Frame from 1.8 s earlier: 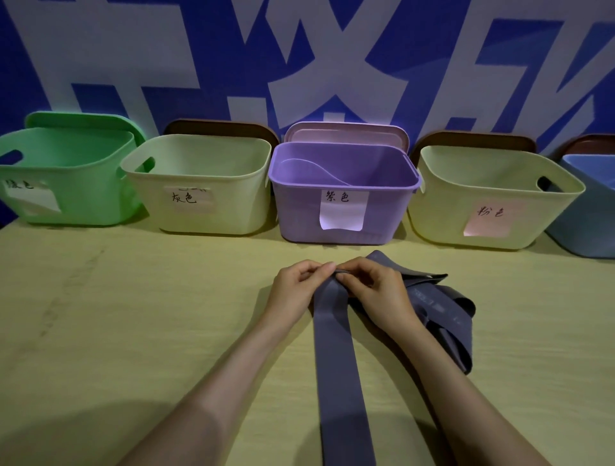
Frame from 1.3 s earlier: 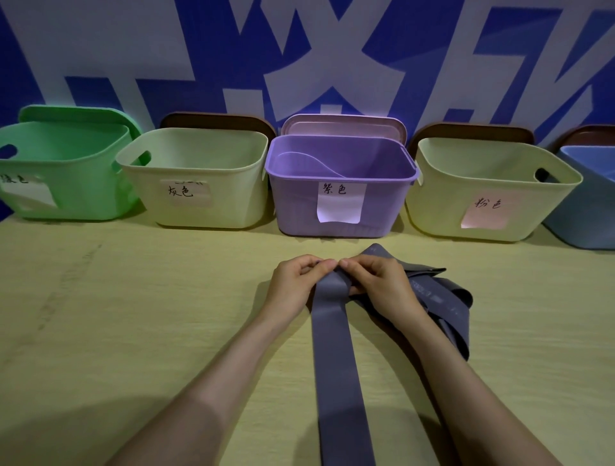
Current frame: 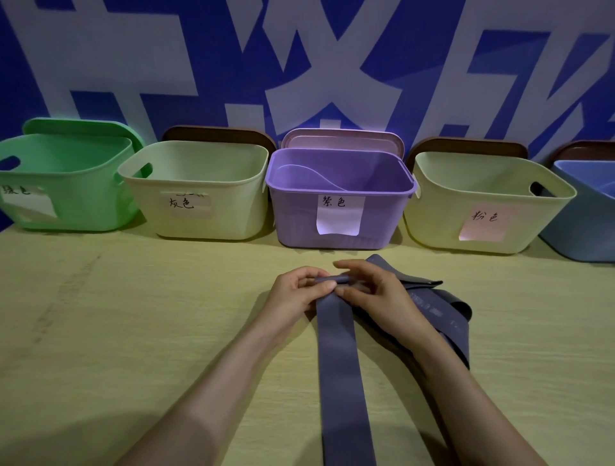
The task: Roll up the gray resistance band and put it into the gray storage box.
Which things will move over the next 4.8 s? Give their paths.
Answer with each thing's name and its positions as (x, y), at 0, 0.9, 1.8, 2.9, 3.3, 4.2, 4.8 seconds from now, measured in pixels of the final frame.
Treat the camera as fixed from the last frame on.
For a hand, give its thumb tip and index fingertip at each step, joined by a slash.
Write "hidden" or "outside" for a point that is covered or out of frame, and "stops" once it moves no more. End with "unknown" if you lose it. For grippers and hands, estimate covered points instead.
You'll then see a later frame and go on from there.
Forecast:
gray resistance band: (339, 354) (347, 353) (347, 348) (345, 340) (341, 337) (341, 324) (343, 321)
left hand: (335, 284)/(333, 278) (342, 293)/(340, 284) (333, 279)/(335, 278) (346, 297)/(336, 289) (335, 278)/(337, 281) (339, 288)/(333, 268) (339, 281)/(341, 276)
right hand: (337, 289)/(333, 268) (343, 280)/(340, 274) (338, 295)/(341, 289) (346, 286)/(345, 274) (339, 290)/(341, 266) (344, 277)/(338, 278) (342, 292)/(343, 273)

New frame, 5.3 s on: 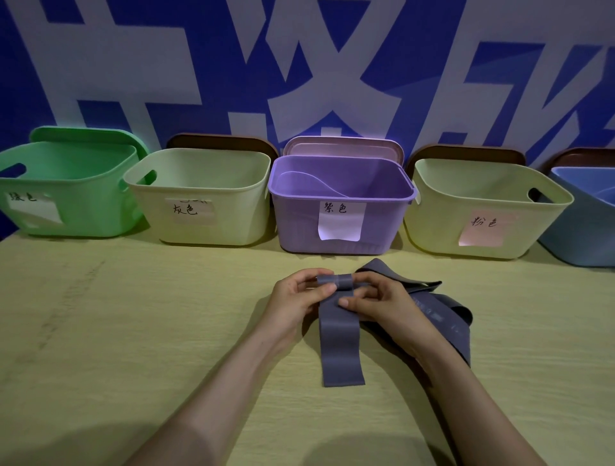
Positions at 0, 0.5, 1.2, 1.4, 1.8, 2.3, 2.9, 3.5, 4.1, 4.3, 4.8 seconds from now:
gray resistance band: (339, 319) (341, 318) (344, 307) (343, 310) (331, 298) (335, 295) (339, 288) (333, 288) (330, 280) (335, 287) (329, 289)
left hand: (335, 287)/(334, 273) (341, 298)/(335, 271) (340, 300)/(345, 285) (338, 280)/(345, 287) (331, 281)/(330, 273) (339, 298)/(337, 265) (337, 298)/(341, 285) (329, 278)/(337, 279) (331, 289)/(326, 272) (342, 297)/(328, 283) (335, 309)/(319, 285)
right hand: (337, 302)/(338, 281) (347, 283)/(340, 285) (346, 297)/(347, 278) (343, 301)/(342, 283) (334, 301)/(338, 279) (345, 283)/(337, 284) (345, 292)/(346, 272) (344, 289)/(340, 260) (345, 287)/(340, 269) (339, 288)/(343, 272) (334, 300)/(341, 279)

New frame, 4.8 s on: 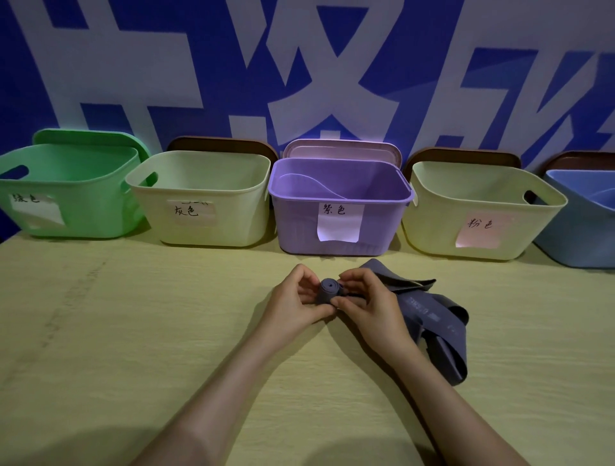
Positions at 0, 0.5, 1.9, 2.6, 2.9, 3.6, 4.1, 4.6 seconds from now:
gray resistance band: (329, 289) (325, 291) (193, 143) (204, 204) (203, 209) (199, 206) (202, 191) (206, 170)
left hand: (335, 309)/(318, 285) (325, 310)/(319, 290) (191, 148)/(185, 137) (182, 199)/(190, 197) (183, 197)/(185, 208) (183, 194)/(187, 206) (239, 90)/(244, 84) (384, 270)/(378, 245)
right hand: (334, 300)/(340, 279) (332, 302)/(330, 287) (197, 145)/(200, 142) (205, 201)/(210, 199) (199, 202)/(207, 211) (202, 202)/(210, 209) (290, 75)/(292, 67) (417, 244)/(424, 221)

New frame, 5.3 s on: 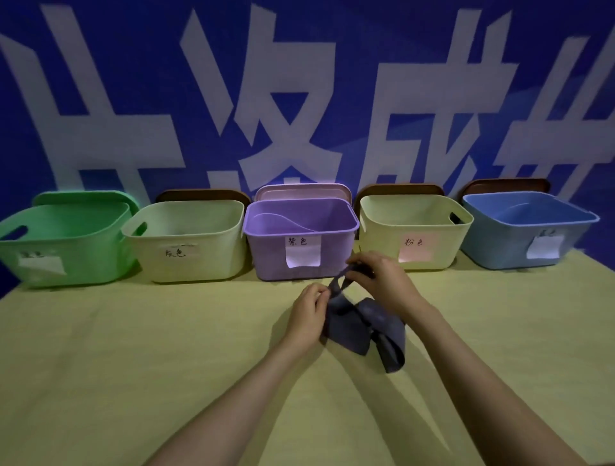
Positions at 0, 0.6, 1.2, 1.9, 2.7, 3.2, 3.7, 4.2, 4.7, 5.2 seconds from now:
gray resistance band: (346, 317) (309, 258) (310, 305) (292, 315) (327, 375) (324, 400) (311, 409) (304, 375) (303, 367) (303, 374)
left hand: (326, 291)/(329, 298) (293, 211)/(299, 222) (316, 233)/(321, 236) (324, 247)/(303, 217) (321, 368)/(321, 364) (314, 380)/(314, 376) (298, 316)/(289, 311) (297, 305)/(298, 304) (295, 294)/(298, 305) (297, 302)/(301, 306)
right hand: (348, 272)/(347, 264) (330, 154)/(330, 147) (336, 177)/(329, 178) (321, 202)/(316, 198) (329, 271)/(327, 262) (322, 290)/(319, 283) (304, 311)/(305, 308) (304, 304)/(300, 305) (304, 303)/(296, 298) (300, 305)/(294, 304)

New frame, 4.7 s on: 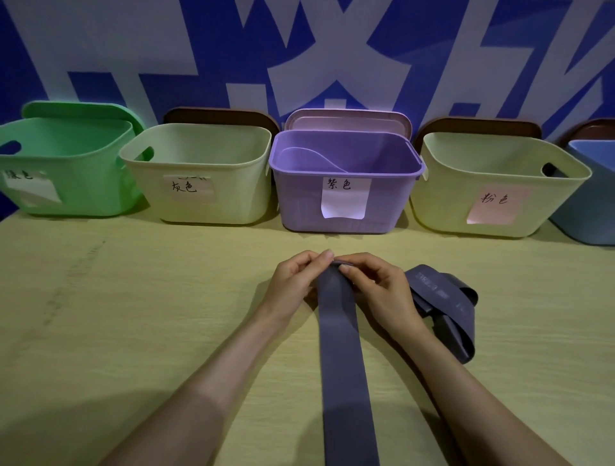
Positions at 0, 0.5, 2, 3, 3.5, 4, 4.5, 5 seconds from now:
gray resistance band: (342, 354) (341, 360) (342, 353) (352, 350) (348, 341) (343, 342) (347, 334) (352, 336)
left hand: (333, 254)/(336, 269) (333, 264)/(339, 269) (339, 270)/(340, 272) (347, 289)/(340, 281) (335, 264)/(336, 271) (339, 280)/(336, 267) (348, 283)/(346, 283) (344, 266)/(348, 275)
right hand: (343, 266)/(333, 259) (339, 268)/(329, 266) (347, 273)/(336, 260) (344, 277)/(346, 270) (341, 280)/(345, 254) (347, 266)/(339, 271) (355, 264)/(351, 260) (346, 282)/(348, 270)

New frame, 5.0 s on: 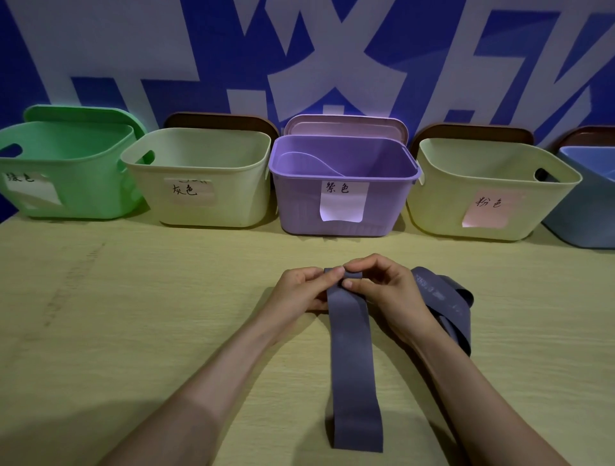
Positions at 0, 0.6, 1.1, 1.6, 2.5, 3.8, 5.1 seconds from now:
gray resistance band: (351, 336) (344, 327) (348, 316) (351, 313) (346, 309) (340, 300) (343, 287)
left hand: (343, 267)/(347, 276) (337, 278)/(340, 267) (344, 279)/(342, 279) (344, 279)/(344, 277) (341, 278)/(339, 267) (339, 275)/(338, 266) (341, 265)/(347, 274)
right hand: (344, 283)/(346, 271) (346, 270)/(342, 266) (355, 263)/(349, 264) (349, 276)/(348, 261) (348, 272)/(342, 266) (337, 291)/(339, 268) (346, 285)/(344, 267)

